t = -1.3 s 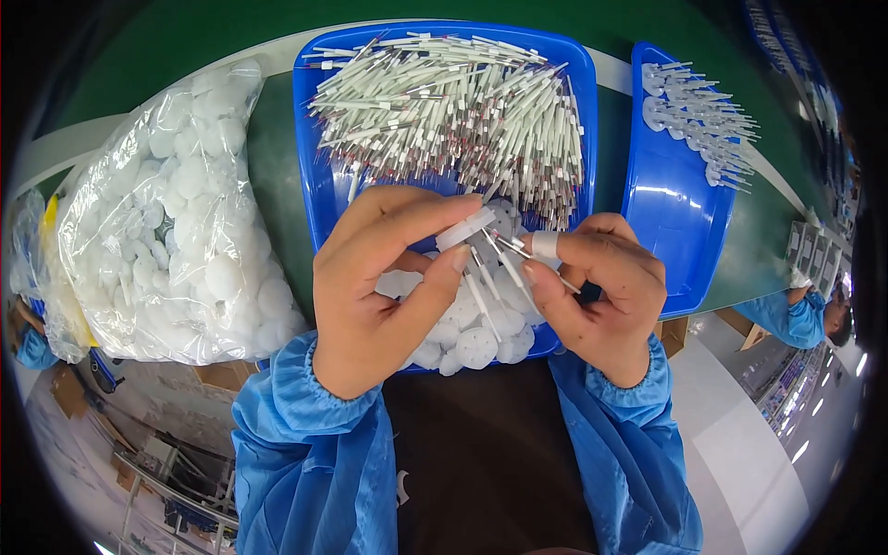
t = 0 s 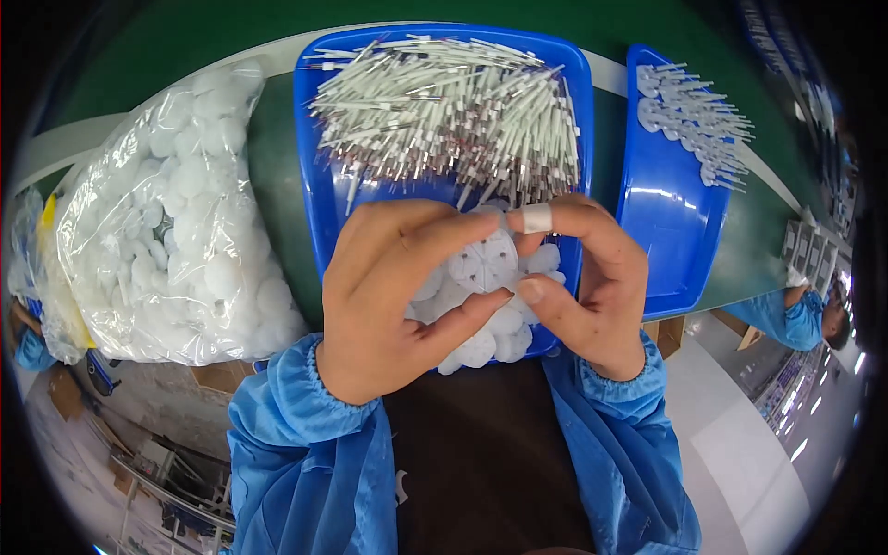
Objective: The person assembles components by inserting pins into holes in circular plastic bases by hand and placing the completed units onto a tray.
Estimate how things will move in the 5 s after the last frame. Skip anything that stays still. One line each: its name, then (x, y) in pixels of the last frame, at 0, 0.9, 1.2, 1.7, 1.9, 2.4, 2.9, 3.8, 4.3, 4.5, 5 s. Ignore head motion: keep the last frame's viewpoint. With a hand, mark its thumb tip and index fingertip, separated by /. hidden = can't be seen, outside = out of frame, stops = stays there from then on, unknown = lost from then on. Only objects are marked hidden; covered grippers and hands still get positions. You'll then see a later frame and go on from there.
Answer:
white circular plastic base with pins: (483, 261) (505, 279) (508, 283) (422, 266) (421, 243) (466, 237) (459, 235) (448, 237) (452, 268) (475, 279) (497, 292)
white-sleeved metal pin: hidden hidden hidden hidden (528, 213) (528, 254) (528, 272) (491, 277) hidden hidden hidden
left hand: (481, 291)/(485, 215) (487, 305)/(524, 243) (486, 313)/(520, 252) (404, 278)/(428, 231) (406, 273)/(434, 202) (436, 260)/(463, 207) (440, 266)/(462, 212) (436, 269)/(447, 221) (468, 293)/(471, 223) (483, 302)/(495, 240) (498, 310)/(513, 255)
right hand: (514, 279)/(529, 228) (522, 293)/(531, 248) (523, 305)/(533, 257) (524, 202)/(501, 191) (567, 212)/(570, 212) (513, 267)/(522, 245) (513, 275)/(523, 254) (492, 253)/(499, 236) (535, 279)/(547, 226) (498, 295)/(507, 246) (509, 319)/(524, 259)

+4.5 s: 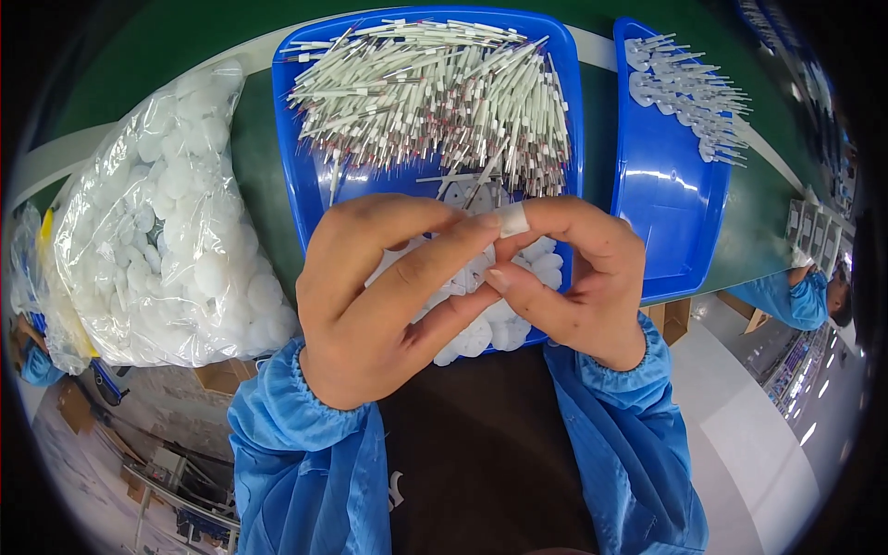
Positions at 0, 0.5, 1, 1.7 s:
white circular plastic base with pins: (461, 264) (484, 276) (509, 274) (573, 271)
left hand: (472, 288)/(478, 220) (489, 296)/(495, 234) (495, 302)/(511, 239) (540, 305)/(580, 255)
right hand: (486, 281)/(493, 227) (499, 305)/(512, 240) (517, 271)/(521, 241) (572, 280)/(589, 250)

